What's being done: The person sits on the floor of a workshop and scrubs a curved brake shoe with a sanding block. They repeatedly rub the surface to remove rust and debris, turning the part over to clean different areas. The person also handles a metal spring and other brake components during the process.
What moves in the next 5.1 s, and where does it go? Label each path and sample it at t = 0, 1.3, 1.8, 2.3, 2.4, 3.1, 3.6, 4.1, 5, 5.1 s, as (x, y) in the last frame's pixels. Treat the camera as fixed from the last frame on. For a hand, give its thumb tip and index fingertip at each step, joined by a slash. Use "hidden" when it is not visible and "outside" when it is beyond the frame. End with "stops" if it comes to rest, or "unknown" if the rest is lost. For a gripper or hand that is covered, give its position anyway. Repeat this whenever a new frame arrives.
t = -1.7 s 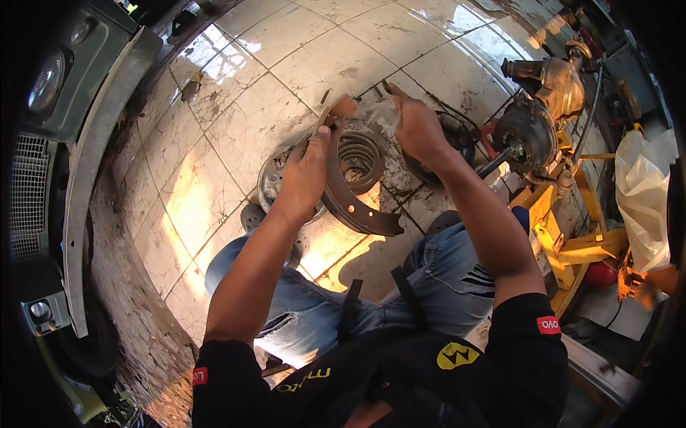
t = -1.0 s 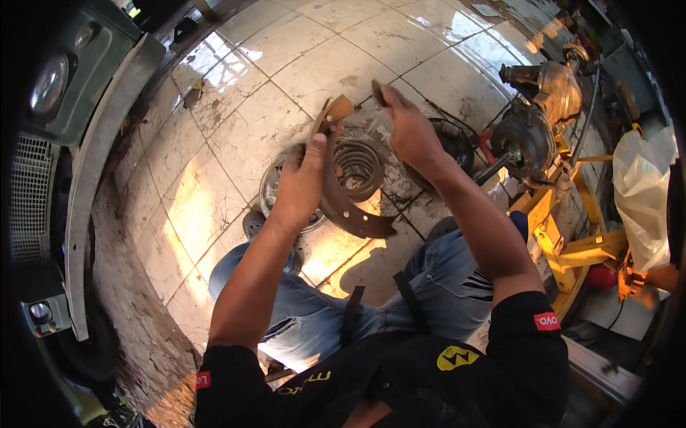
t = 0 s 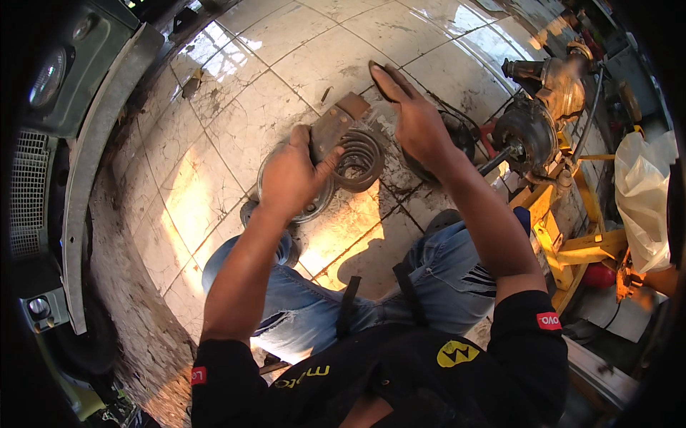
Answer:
curved rusty brake shoe: (327, 131) (338, 143) (341, 143) (340, 132) (333, 126) (332, 123) (330, 131) (322, 129) (316, 127) (316, 129)
brown sandpaper sheet: (381, 78) (358, 109) (364, 111) (372, 96) (375, 90) (394, 69) (385, 69) (397, 87) (397, 77) (394, 83)
left hand: (341, 149)/(306, 138) (339, 160)/(316, 138) (322, 165)/(318, 141) (327, 154)/(322, 131) (326, 150)/(320, 132) (339, 111)/(341, 110) (337, 128)/(337, 127) (332, 131)/(330, 130) (323, 131)/(323, 134) (324, 132)/(324, 135)
right hand: (390, 107)/(364, 75) (371, 147)/(358, 103) (364, 149)/(358, 109) (370, 143)/(367, 87) (366, 140)/(365, 87) (408, 50)/(377, 42) (379, 55)/(366, 48) (408, 65)/(389, 62) (415, 63)/(388, 62) (408, 66)/(383, 65)

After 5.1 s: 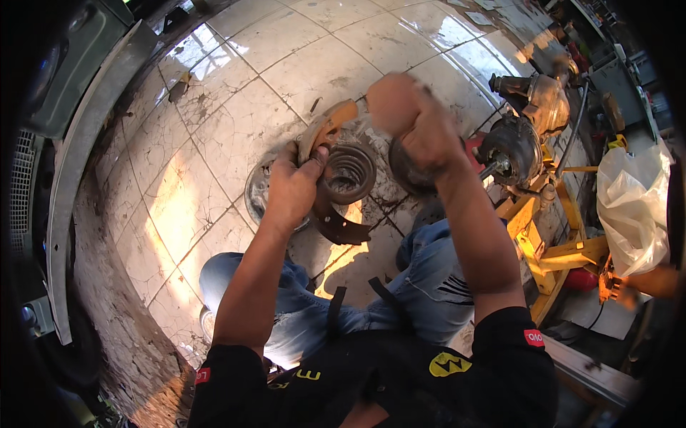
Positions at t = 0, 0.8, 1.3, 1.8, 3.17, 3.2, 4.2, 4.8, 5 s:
curved rusty brake shoe: (313, 144) (318, 137) (321, 139) (322, 141) (338, 133) (337, 134) (326, 135) (312, 130) (327, 150)
brown sandpaper sheet: (392, 102) (378, 94) (374, 118) (377, 96) (374, 95) (376, 96) (372, 110) (387, 103) (386, 100)
left hand: (322, 148)/(320, 151) (328, 148)/(323, 148) (330, 149)/(322, 148) (336, 149)/(331, 149) (345, 152)/(330, 141) (344, 153)/(329, 141) (336, 151)/(324, 142) (323, 139)/(323, 142) (336, 145)/(337, 150)
right hand: (408, 86)/(381, 83) (394, 83)/(376, 80) (389, 85)/(374, 81) (403, 82)/(380, 76) (382, 102)/(366, 86) (383, 103)/(368, 86) (385, 102)/(366, 83) (416, 83)/(384, 85) (407, 93)/(378, 86)

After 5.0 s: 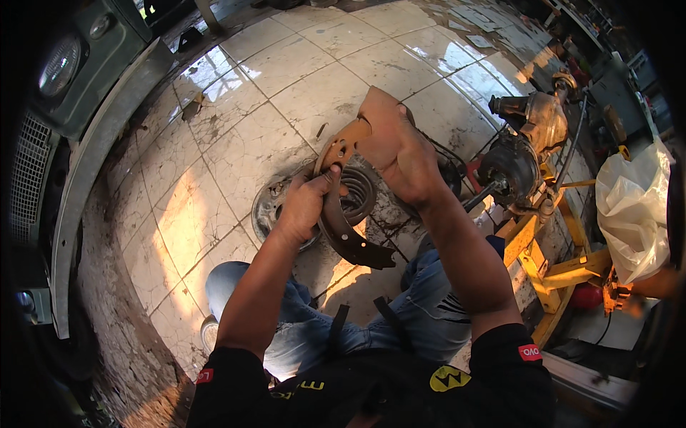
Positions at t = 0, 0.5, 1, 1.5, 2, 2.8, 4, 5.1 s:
curved rusty brake shoe: (327, 171) (328, 160) (330, 160) (339, 163) (321, 161) (326, 164) (337, 159) (335, 166)
brown sandpaper sheet: (381, 123) (379, 127) (404, 107) (368, 115) (344, 133) (349, 127) (363, 119) (355, 141)
left hand: (335, 166)/(337, 171) (337, 162)/(338, 164) (340, 172)/(335, 169) (327, 177)/(318, 159) (318, 178)/(311, 158) (320, 180)/(313, 160) (330, 183)/(321, 159) (329, 185)/(324, 164)
right hand: (398, 116)/(374, 111) (409, 110)/(376, 108) (433, 94)/(410, 89) (375, 130)/(364, 113) (355, 161)/(350, 134) (359, 153)/(354, 132) (364, 143)/(366, 119) (363, 162)/(358, 138)

